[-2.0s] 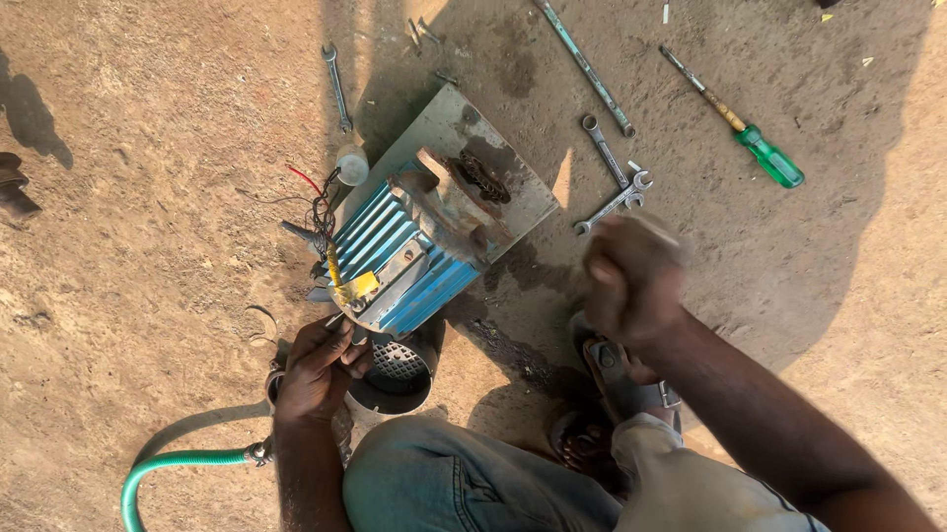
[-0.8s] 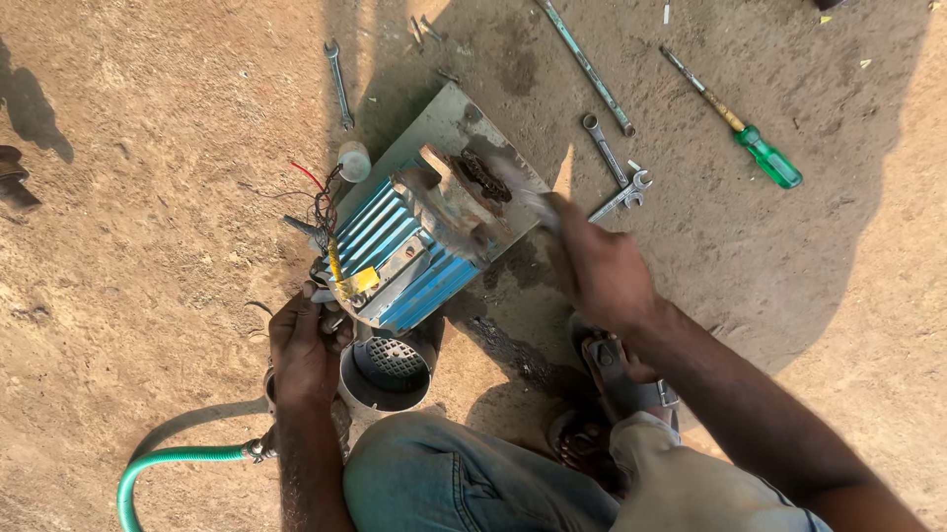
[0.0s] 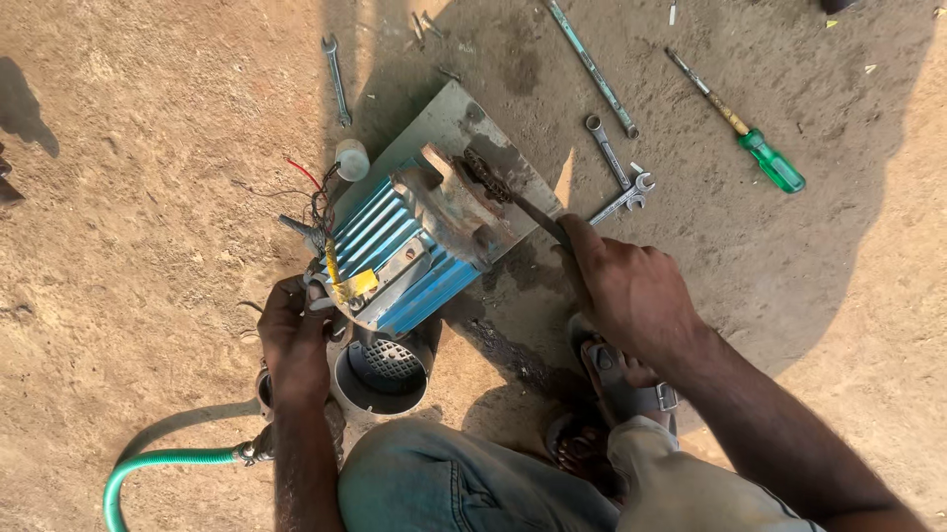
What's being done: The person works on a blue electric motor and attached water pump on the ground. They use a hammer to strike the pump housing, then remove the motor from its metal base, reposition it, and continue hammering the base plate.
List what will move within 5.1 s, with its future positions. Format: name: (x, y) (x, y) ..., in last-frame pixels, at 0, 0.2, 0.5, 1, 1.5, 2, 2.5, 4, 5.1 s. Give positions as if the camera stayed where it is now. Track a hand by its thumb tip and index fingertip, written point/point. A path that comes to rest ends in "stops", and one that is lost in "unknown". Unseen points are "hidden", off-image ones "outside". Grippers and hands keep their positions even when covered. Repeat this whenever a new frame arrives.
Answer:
flat steel chisel: (549, 225) (563, 207) (544, 208) (599, 198) (635, 221) (570, 206) (575, 193) (614, 176) (600, 212)
left hand: (319, 286)/(321, 282) (328, 291)/(318, 275) (339, 289)/(342, 270) (339, 284)/(336, 258) (302, 285)/(313, 269) (332, 293)/(340, 273) (326, 301)/(337, 281) (339, 296)/(355, 289) (324, 315)/(342, 315)
right hand: (570, 254)/(574, 219) (565, 244)/(572, 203) (562, 243)/(565, 205) (594, 235)/(588, 198) (561, 242)/(563, 203) (587, 248)/(592, 208) (580, 240)/(582, 208) (605, 225)/(606, 190) (612, 256)/(619, 220)

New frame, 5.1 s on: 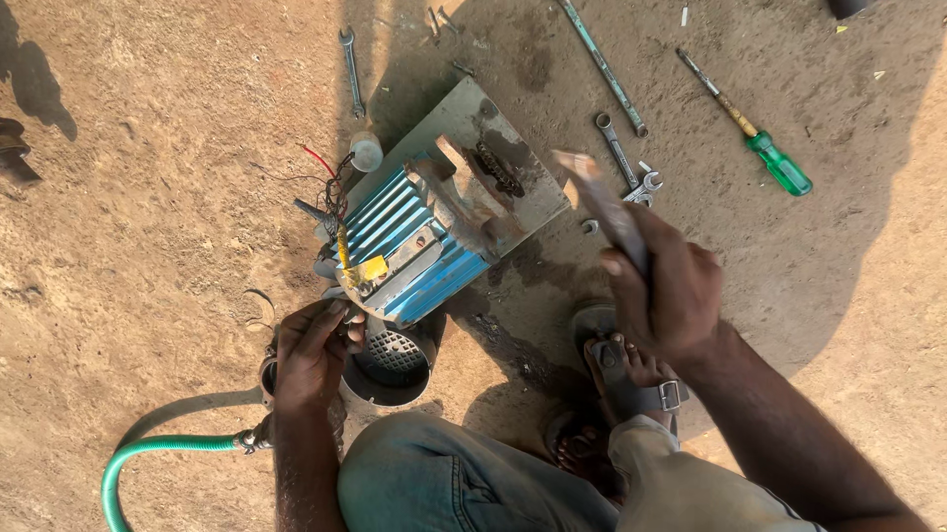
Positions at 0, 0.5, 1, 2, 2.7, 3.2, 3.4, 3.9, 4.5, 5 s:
flat steel chisel: (608, 211) (659, 250) (541, 201) (699, 247) (709, 270) (543, 210) (556, 196) (548, 221) (575, 213) (601, 197)
left hand: (332, 308)/(349, 309) (348, 334)/(333, 273) (358, 327)/(347, 284) (310, 288)/(335, 272) (312, 299)/(344, 296) (315, 304)/(347, 290) (334, 297)/(357, 298) (323, 288)/(347, 283) (328, 276)/(355, 277) (310, 297)/(330, 267)
right hand: (619, 255)/(627, 220) (599, 240)/(607, 208) (563, 234)/(568, 196) (603, 236)/(607, 198) (607, 259)/(612, 213) (558, 232)/(563, 199) (562, 246)/(567, 212) (567, 244)/(570, 215) (591, 252)/(601, 213) (590, 239)/(597, 204)

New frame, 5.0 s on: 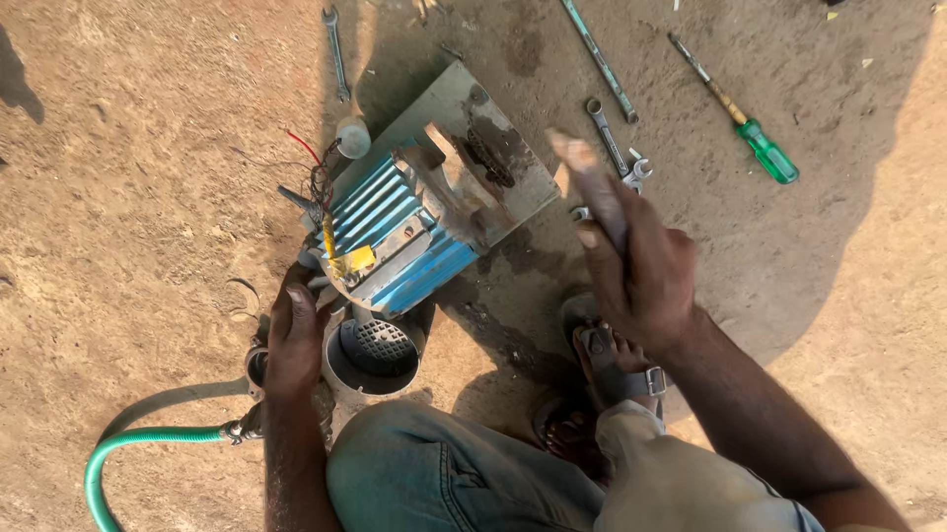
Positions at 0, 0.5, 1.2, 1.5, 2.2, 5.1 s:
flat steel chisel: (598, 192) (584, 189) (542, 206) (610, 209) (567, 195) (499, 49)
left hand: (303, 290)/(324, 259) (326, 274)/(348, 277) (324, 308)/(345, 275) (321, 276)/(346, 281) (251, 276)/(233, 239) (438, 172)/(411, 148)
right hand: (586, 235)/(594, 200) (602, 243)/(613, 205) (557, 227)/(554, 200) (605, 247)/(621, 206) (571, 228)/(573, 207) outside

